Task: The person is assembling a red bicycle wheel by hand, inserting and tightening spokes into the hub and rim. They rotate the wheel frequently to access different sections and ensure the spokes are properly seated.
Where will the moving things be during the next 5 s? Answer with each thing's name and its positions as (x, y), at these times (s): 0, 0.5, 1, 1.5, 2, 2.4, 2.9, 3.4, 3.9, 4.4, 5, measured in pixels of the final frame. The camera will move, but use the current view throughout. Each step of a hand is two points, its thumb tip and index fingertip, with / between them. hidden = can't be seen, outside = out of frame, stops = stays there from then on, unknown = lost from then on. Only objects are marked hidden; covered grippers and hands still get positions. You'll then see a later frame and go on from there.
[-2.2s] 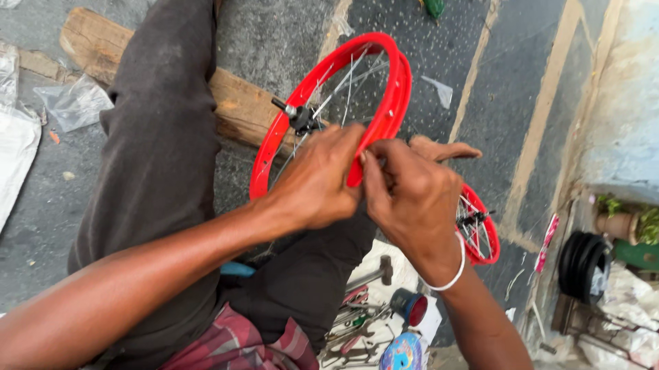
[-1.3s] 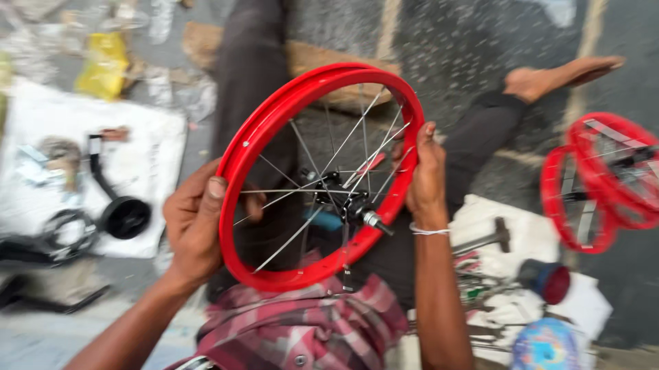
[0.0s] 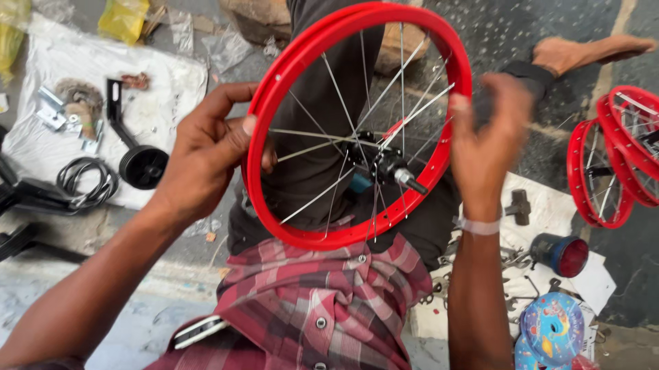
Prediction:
red spoked bicycle wheel: (358, 128) (387, 134) (395, 126) (396, 123) (388, 131) (363, 137) (352, 127) (350, 127) (347, 131) (345, 130) (353, 131)
left hand: (256, 121)/(270, 93) (292, 129)/(294, 103) (295, 123)/(297, 109) (285, 129)/(291, 113) (284, 120)/(280, 104) (254, 105)/(284, 104) (232, 97)/(267, 108) (232, 103)/(267, 108) (229, 112)/(264, 112) (228, 117)/(260, 121) (235, 122)/(271, 119)
right hand: (463, 84)/(468, 75) (363, 127)/(377, 151) (351, 121)/(367, 140) (342, 123)/(359, 143) (336, 120)/(353, 137) (511, 140)/(513, 128) (398, 215)/(392, 215) (434, 214)/(441, 200) (407, 227)/(406, 198) (456, 179)/(466, 162) (471, 156)/(480, 143)

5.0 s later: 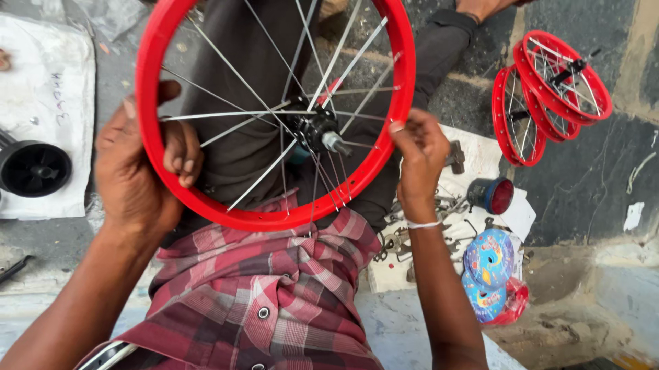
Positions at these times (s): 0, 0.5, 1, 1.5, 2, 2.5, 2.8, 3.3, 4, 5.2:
red spoked bicycle wheel: (278, 105) (289, 92) (297, 97) (284, 92) (273, 93) (272, 95) (274, 94) (276, 91) outside outside
left hand: (129, 102)/(178, 97) (113, 83)/(173, 64) (156, 125)/(151, 103) (151, 117)/(141, 97) (147, 109)/(141, 90) (145, 104)/(146, 84) (153, 105)/(149, 89) (151, 105)/(146, 85) outside outside
right hand: (399, 121)/(406, 108) (360, 145)/(274, 88) (353, 131)/(294, 89) (346, 119)/(298, 91) (343, 112)/(299, 88) (338, 103)/(308, 89) (336, 102)/(307, 88) (331, 98)/(303, 84) (434, 6)/(435, 4) outside

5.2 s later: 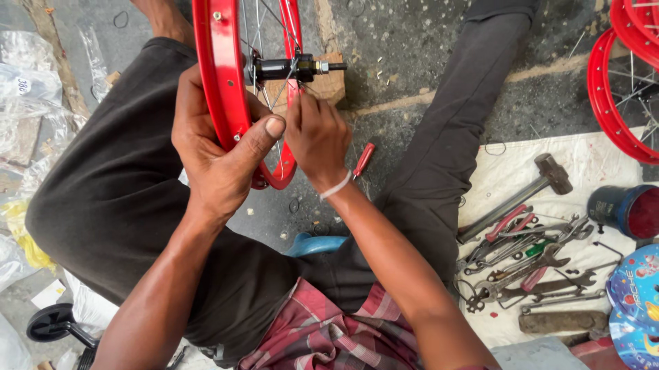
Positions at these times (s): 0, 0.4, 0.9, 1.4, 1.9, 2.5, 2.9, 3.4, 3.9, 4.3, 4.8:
red spoked bicycle wheel: (252, 70) (247, 73) (257, 79) (251, 74) (247, 33) (230, 63) (207, 66) (234, 71) (257, 89) (245, 99) (269, 108)
left hand: (277, 119)/(235, 79) (265, 107)/(245, 56) (292, 133)/(258, 68) (287, 144)/(253, 64) (296, 134)/(263, 69) (291, 124)/(248, 59) (286, 126)/(255, 59) (302, 116)/(269, 41) (308, 107)/(274, 38) (269, 81)/(259, 71) (259, 62)/(254, 82)
right hand: (293, 99)/(300, 102) (288, 88)/(282, 77) (280, 89)/(282, 85) (396, 84)/(400, 73) (392, 39)/(387, 35) (226, 58)/outside (234, 58)/(210, 28) (239, 62)/(244, 49) (279, 62)/(265, 41) (290, 177)/(294, 154) (287, 174)/(302, 160)

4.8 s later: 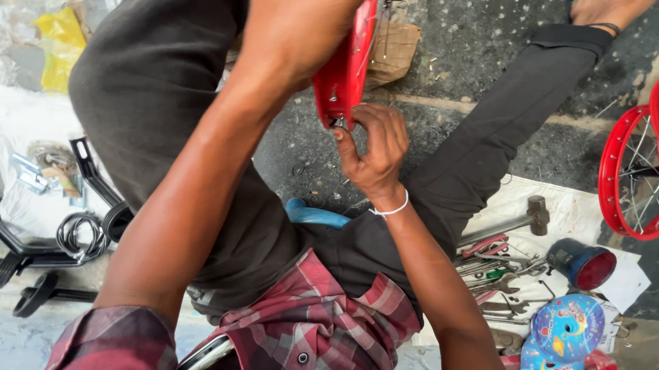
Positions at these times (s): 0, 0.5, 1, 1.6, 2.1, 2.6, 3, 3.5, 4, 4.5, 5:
red spoked bicycle wheel: (345, 46) (329, 34) (317, 167) (332, 155) (341, 156) (342, 161) (338, 167) (350, 170) (361, 162) stops
left hand: outside/(337, 11) outside (283, 130)/(304, 100) (296, 122)/(305, 85) (305, 130)/(317, 90) (309, 145)/(326, 101) (326, 164)/(335, 129) (315, 163)/(347, 120) (317, 161)/(342, 101) (331, 165)/(347, 110) (324, 160)/(345, 114)
right hand: (337, 126)/(356, 116) (379, 104)/(396, 80) (325, 181)/(313, 170) (322, 193)/(338, 171) (321, 224)/(317, 210) (337, 184)/(332, 176) (346, 191)/(347, 182) (347, 184)/(344, 180) (353, 176)/(351, 174) (352, 181)/(349, 182) (351, 176)/(349, 173)

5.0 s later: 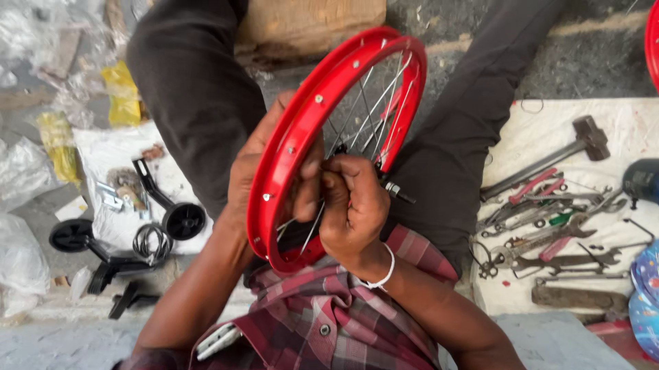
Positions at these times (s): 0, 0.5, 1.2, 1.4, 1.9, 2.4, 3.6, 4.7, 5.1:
red spoked bicycle wheel: (336, 149) (329, 151) (333, 154) (331, 155) (334, 155) (339, 155) outside outside outside
left hand: (285, 161)/(304, 109) (278, 164)/(295, 100) (295, 157)/(301, 128) (299, 163)/(302, 128) (294, 159)/(294, 124) (292, 149)/(291, 131) (291, 87)/outside (304, 77)/outside (291, 66)/(248, 6)
right hand: (330, 170)/(328, 167) (320, 171)/(320, 175) (329, 178)/(328, 181) (329, 176)/(328, 178) (331, 172)/(329, 172) (345, 165)/(339, 163) (273, 23)/outside (432, 35)/(441, 26) (431, 25)/(432, 20)

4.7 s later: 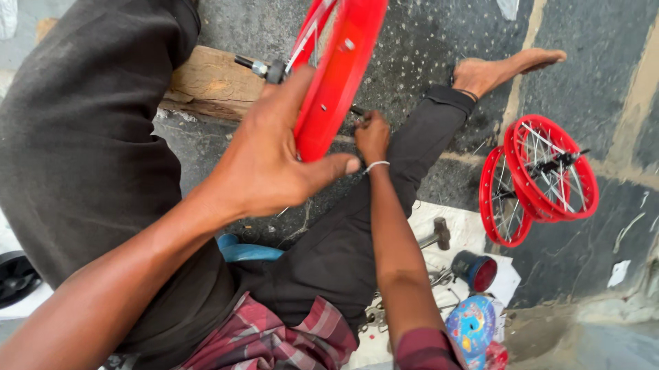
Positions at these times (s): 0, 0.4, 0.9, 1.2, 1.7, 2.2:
red spoked bicycle wheel: (329, 72) (302, 70) (288, 80) (276, 77) (266, 86) (276, 83)
small silver spoke nipple: hidden hidden (339, 98) (310, 104) (308, 112) (310, 102)
left hand: (347, 164)/(329, 91) (338, 152)/(322, 102) (342, 143)/(324, 90) (335, 143)/(317, 92) (333, 142)/(323, 100) (336, 127)/(329, 87)
right hand: (359, 123)/(366, 118) (364, 118)/(363, 113) (348, 98)/(354, 62) (325, 106)/(323, 48) (319, 111)/(319, 101) (318, 109)/(325, 96)

